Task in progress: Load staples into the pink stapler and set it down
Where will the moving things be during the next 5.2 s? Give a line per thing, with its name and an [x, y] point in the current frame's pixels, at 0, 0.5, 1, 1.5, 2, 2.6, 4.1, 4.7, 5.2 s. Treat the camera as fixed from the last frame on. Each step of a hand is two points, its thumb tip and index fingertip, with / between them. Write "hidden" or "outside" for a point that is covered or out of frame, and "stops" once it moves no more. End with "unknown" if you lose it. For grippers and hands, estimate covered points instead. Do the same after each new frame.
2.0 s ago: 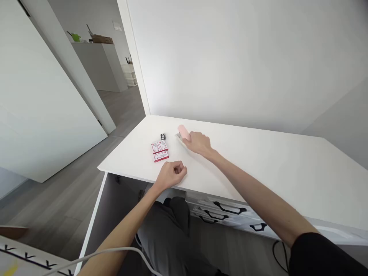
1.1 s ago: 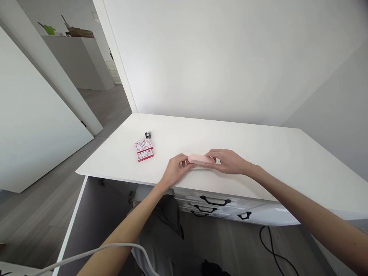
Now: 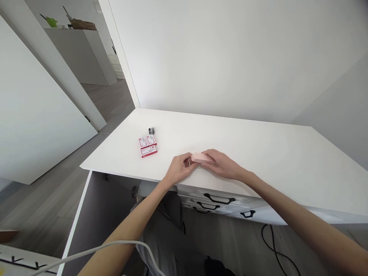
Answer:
pink stapler: [202, 158] [201, 158] [202, 159] [202, 158] [203, 158] [205, 157] [222, 158] [229, 153] [229, 151]
red and white staple box: [149, 151] [149, 151] [149, 151] [149, 151] [149, 151] [149, 151] [149, 151] [149, 149] [156, 156]
left hand: [201, 163]/[193, 166] [201, 163]/[191, 167] [202, 163]/[192, 167] [202, 164]/[193, 167] [202, 164]/[196, 166] [204, 164]/[202, 162] [197, 159]/[196, 155] [154, 154]/[148, 146] [158, 159]/[154, 154]
right hand: [202, 163]/[201, 160] [203, 163]/[202, 159] [203, 163]/[202, 159] [204, 163]/[202, 158] [205, 162]/[203, 158] [208, 160]/[205, 156] [236, 162]/[237, 156] [240, 159]/[242, 155] [256, 163]/[265, 152]

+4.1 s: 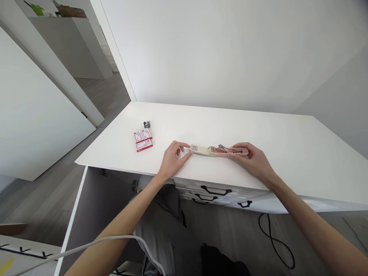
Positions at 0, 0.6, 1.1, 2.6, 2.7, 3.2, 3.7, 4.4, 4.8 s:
pink stapler: [216, 151] [224, 146] stops
red and white staple box: [144, 145] [144, 144] [151, 151] [202, 155] [204, 154] [205, 151] [200, 150] [208, 147] [206, 151]
left hand: [191, 153]/[190, 148] [148, 149]/[142, 141] [152, 154]/[148, 149] [204, 161]/[202, 152] [202, 160]/[201, 151] [193, 155]/[196, 150] [188, 154]/[195, 149] [198, 155]/[198, 155] [197, 153]/[196, 158]
right hand: [231, 154]/[232, 149] [235, 151]/[238, 147] [250, 155]/[260, 144] [212, 155]/[215, 151] [213, 154]/[217, 151] [217, 153]/[219, 151] [215, 151]/[211, 152] [217, 146]/[221, 144] [214, 148]/[213, 144]

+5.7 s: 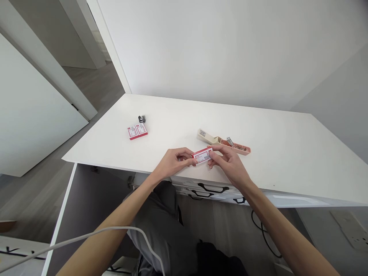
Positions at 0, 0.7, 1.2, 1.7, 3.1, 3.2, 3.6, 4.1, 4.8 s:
red and white staple box: [202, 156] [149, 143] [137, 142] stops
small strip of metal staples: [191, 162] [191, 162] [191, 162] [190, 161] [234, 139] [235, 138] [246, 134] [242, 135] [235, 134]
left hand: [198, 161]/[196, 160] [144, 143]/[142, 153] [132, 143]/[125, 152] [144, 142]/[140, 146] [222, 140]/[214, 144] [222, 139]/[215, 144] [211, 141]/[208, 138] [202, 150]/[203, 138] unknown
right hand: [210, 152]/[207, 150] [203, 157]/[202, 153] [198, 156]/[197, 154] [189, 159]/[189, 157] [217, 145]/[213, 142] [218, 145]/[215, 142] [231, 139]/[230, 137] [236, 137]/[236, 137] [229, 138]/[230, 137]

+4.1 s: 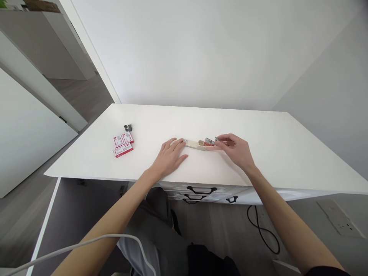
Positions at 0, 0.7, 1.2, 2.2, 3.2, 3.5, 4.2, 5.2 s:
pink stapler: [207, 145] [205, 145] [205, 145] [208, 145] [200, 143] [198, 142] [195, 143] [192, 145]
right hand: [216, 141]/[217, 140] [210, 142]/[212, 141] [210, 144]/[212, 142] [221, 147]/[224, 141] [199, 138]/[202, 135] [196, 140]/[198, 137] [192, 141]/[194, 139] [188, 145]/[191, 144]

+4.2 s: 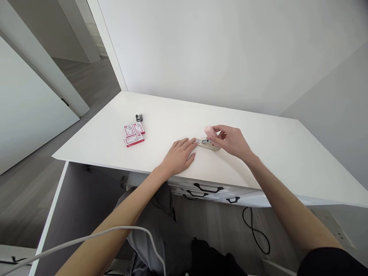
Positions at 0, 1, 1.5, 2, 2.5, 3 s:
pink stapler: [209, 139] [205, 141] [206, 142] [160, 126] [148, 120] [149, 121]
left hand: [195, 154]/[200, 144] [191, 152]/[193, 145] [170, 152]/[174, 144] [123, 135]/[116, 126] [121, 136]/[116, 133] [115, 145]/[115, 134]
right hand: [208, 137]/[209, 135] [202, 141]/[204, 140] [211, 150]/[214, 149] [163, 134]/[169, 136] [148, 129]/[153, 128] [196, 145]/[196, 147]

